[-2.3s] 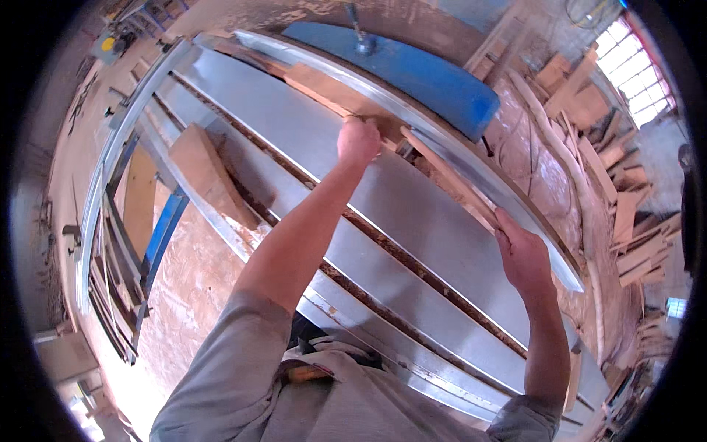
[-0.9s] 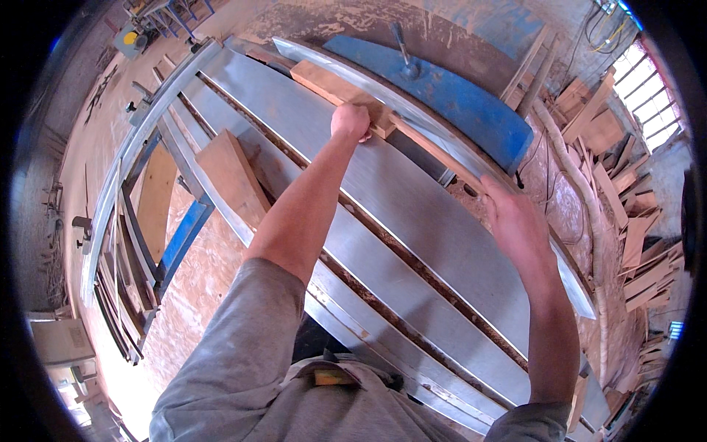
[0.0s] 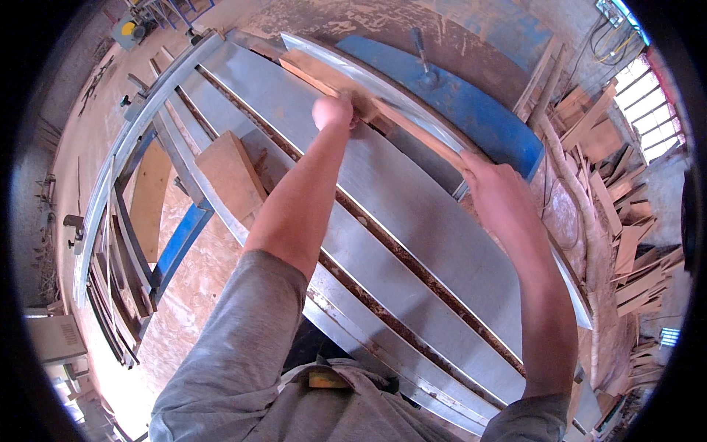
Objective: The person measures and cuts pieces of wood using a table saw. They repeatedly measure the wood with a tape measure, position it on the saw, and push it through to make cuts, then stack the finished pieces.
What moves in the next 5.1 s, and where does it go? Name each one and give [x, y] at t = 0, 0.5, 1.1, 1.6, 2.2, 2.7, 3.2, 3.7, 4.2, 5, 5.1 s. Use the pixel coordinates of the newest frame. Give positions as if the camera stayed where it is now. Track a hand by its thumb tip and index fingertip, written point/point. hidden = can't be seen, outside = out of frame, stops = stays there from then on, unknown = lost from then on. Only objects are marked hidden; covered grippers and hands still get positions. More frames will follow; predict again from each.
straight rectangular wooden block: [327, 82] [312, 75] [290, 66] [279, 61] [233, 38] [221, 34] [258, 40] [209, 36] [157, 129] [440, 392] [447, 402]
thin wooden push stick: [425, 136] [400, 118] [369, 97] [348, 83] [267, 33] [305, 136] [356, 221] [349, 214] [337, 218] [363, 275] [363, 275]
left hand: [346, 97]/[347, 109] [340, 114]/[334, 110] [189, 242]/[175, 230] [193, 247]/[178, 228] [199, 254]/[184, 233] [173, 126]/[175, 121] [256, 26]/[248, 37] [206, 32]/[219, 30] [149, 114]/[174, 104] [456, 379]/[448, 370] [466, 393]/[456, 384]
right hand: [470, 173]/[471, 164] [446, 149]/[447, 142] [413, 123]/[412, 113] [393, 102]/[394, 99] [301, 31]/[306, 32] [326, 198]/[339, 203] [359, 281]/[367, 278] [357, 280]/[364, 273] [357, 276]/[367, 271] [392, 441]/[400, 436] outside

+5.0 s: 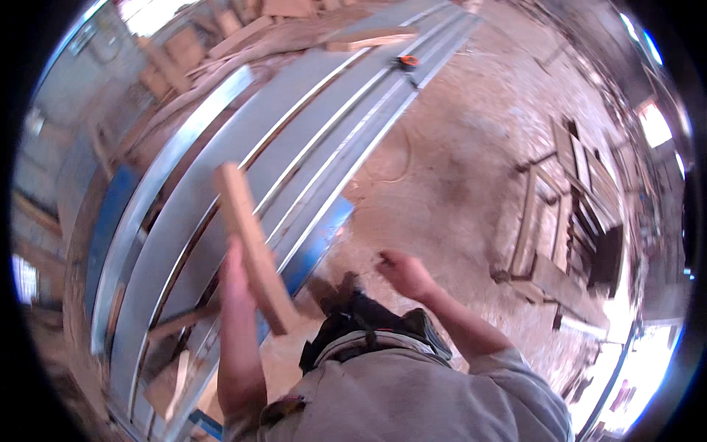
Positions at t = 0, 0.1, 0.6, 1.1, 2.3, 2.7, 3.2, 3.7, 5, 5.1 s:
straight rectangular wooden block: [255, 249] [271, 235] [287, 159] [304, 126] [300, 141] [300, 141] [302, 151] [304, 153] [300, 145] [303, 146]
orange and black tape measure: [407, 63] [407, 63] [407, 63] [402, 61] [347, 237] [348, 296] [349, 282] [351, 278] [314, 238] [323, 230]
left hand: [230, 240]/[250, 238] [249, 221]/[267, 224] [294, 161]/[279, 166] [315, 138]/[296, 124] [354, 255]/[341, 252] [333, 280]/[340, 285] [333, 267]/[340, 272] [334, 264]/[341, 269] [298, 216]/[302, 216] [306, 208]/[312, 210]
right hand: [377, 268]/[378, 256] [399, 256]/[402, 246] [414, 104]/[423, 88] [395, 71]/[395, 66] [359, 172]/[360, 178] [311, 107]/[316, 117] [308, 155]/[317, 155] [309, 153]/[319, 154] [315, 175]/[317, 173] [316, 178]/[316, 172]

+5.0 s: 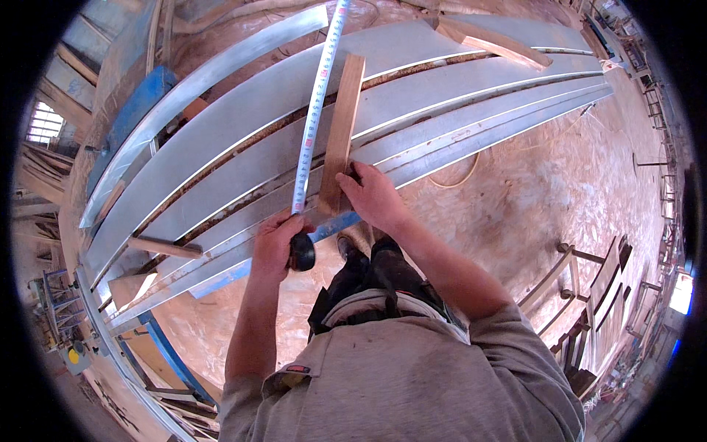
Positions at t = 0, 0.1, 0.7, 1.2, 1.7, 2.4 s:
straight rectangular wooden block: [342, 133] [345, 135] [367, 135] [402, 128] [404, 125] [426, 100]
orange and black tape measure: [300, 252] [313, 250] [256, 272] [225, 288] [231, 281] [342, 234]
left hand: [298, 216]/[306, 214] [311, 213]/[318, 213] [268, 243]/[267, 252] [232, 264]/[234, 272] [233, 256]/[233, 265] [337, 197]/[344, 204]
right hand: [341, 177]/[347, 172] [339, 182]/[347, 170] [402, 164]/[394, 163] [439, 158]/[429, 158] [442, 154]/[432, 155] [503, 93]/[505, 85]

